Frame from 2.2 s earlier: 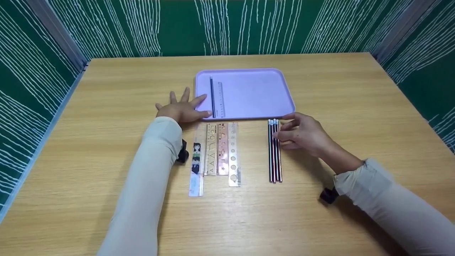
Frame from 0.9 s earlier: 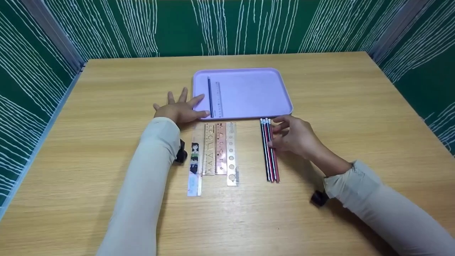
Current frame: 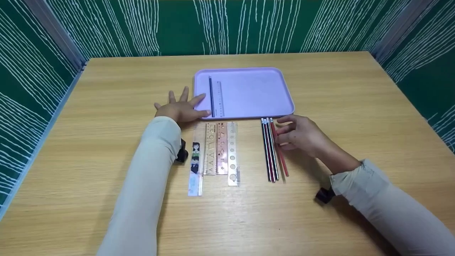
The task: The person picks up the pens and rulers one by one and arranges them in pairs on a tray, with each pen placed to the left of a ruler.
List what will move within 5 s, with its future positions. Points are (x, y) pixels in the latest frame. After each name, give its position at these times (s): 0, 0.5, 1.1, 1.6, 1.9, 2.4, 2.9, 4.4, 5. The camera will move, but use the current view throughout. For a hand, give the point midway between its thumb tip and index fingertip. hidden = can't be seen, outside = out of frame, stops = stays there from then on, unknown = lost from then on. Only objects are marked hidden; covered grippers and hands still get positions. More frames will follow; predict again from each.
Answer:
red pencil: (279, 148) (281, 149) (276, 141) (268, 137) (265, 134) (259, 131) (255, 126) (232, 104) (230, 92)
right hand: (285, 130) (286, 134) (280, 129) (275, 124) (272, 127) (267, 122) (263, 118) (240, 95) (239, 86)

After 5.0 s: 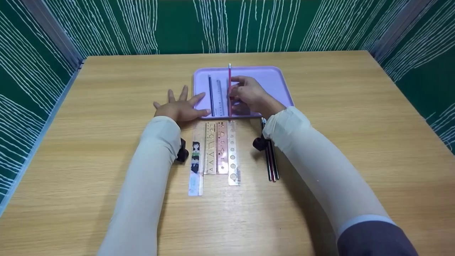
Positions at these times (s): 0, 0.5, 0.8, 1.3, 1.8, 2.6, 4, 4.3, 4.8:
right hand: (239, 85) (237, 84) (236, 89) (234, 92) (235, 95) (241, 94) (242, 118) (242, 124) (242, 127)

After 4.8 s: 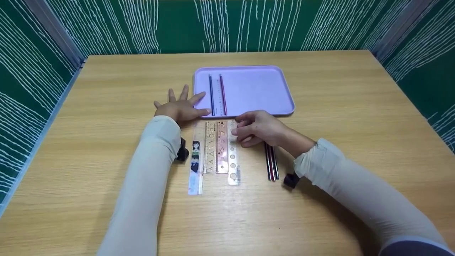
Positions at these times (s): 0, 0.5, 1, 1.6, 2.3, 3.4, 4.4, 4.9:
clear ruler with circular holes: (234, 153) (234, 153) (234, 153) (233, 153) (233, 153) (236, 148) (237, 144) (236, 130)

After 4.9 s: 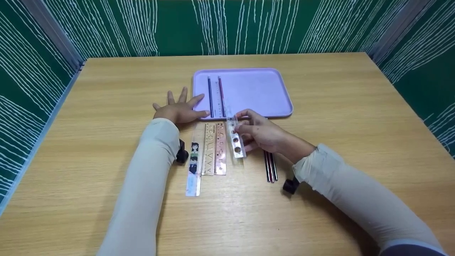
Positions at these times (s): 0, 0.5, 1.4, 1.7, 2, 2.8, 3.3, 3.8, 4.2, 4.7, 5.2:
clear ruler with circular holes: (235, 132) (235, 118) (231, 105) (233, 100) (234, 97) (238, 80) (231, 87) (229, 94) stops
right hand: (244, 122) (245, 111) (243, 99) (245, 93) (246, 92) (250, 77) (244, 83) (240, 93) (239, 95) (240, 95) (248, 92)

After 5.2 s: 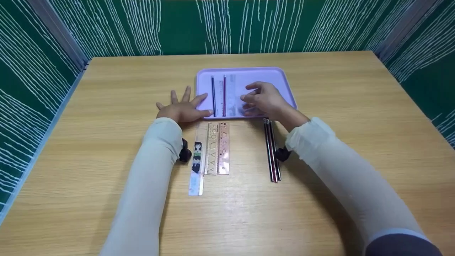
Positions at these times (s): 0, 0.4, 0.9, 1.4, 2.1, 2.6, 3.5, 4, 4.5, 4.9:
dark blue striped pencil: (276, 149) (276, 149) (276, 149) (276, 149) (276, 149) (276, 149) (275, 149) (278, 147) (279, 142) (278, 138)
right hand: (252, 92) (265, 98) (269, 104) (270, 107) (281, 114) (282, 121) (280, 133) (282, 132) (284, 130) (281, 128)

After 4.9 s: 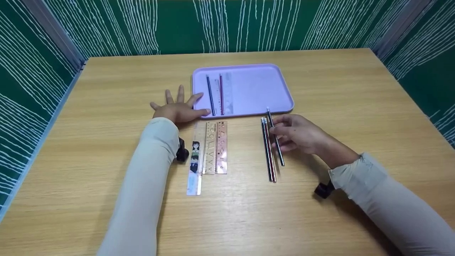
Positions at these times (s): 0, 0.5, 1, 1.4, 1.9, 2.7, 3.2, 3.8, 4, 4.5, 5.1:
dark blue striped pencil: (276, 137) (274, 133) (268, 129) (262, 123) (257, 119) (247, 110) (242, 103) (239, 98) (239, 95) (238, 91) (238, 87)
right hand: (279, 127) (279, 122) (274, 124) (268, 122) (264, 118) (257, 112) (250, 106) (248, 100) (248, 97) (246, 93) (246, 89)

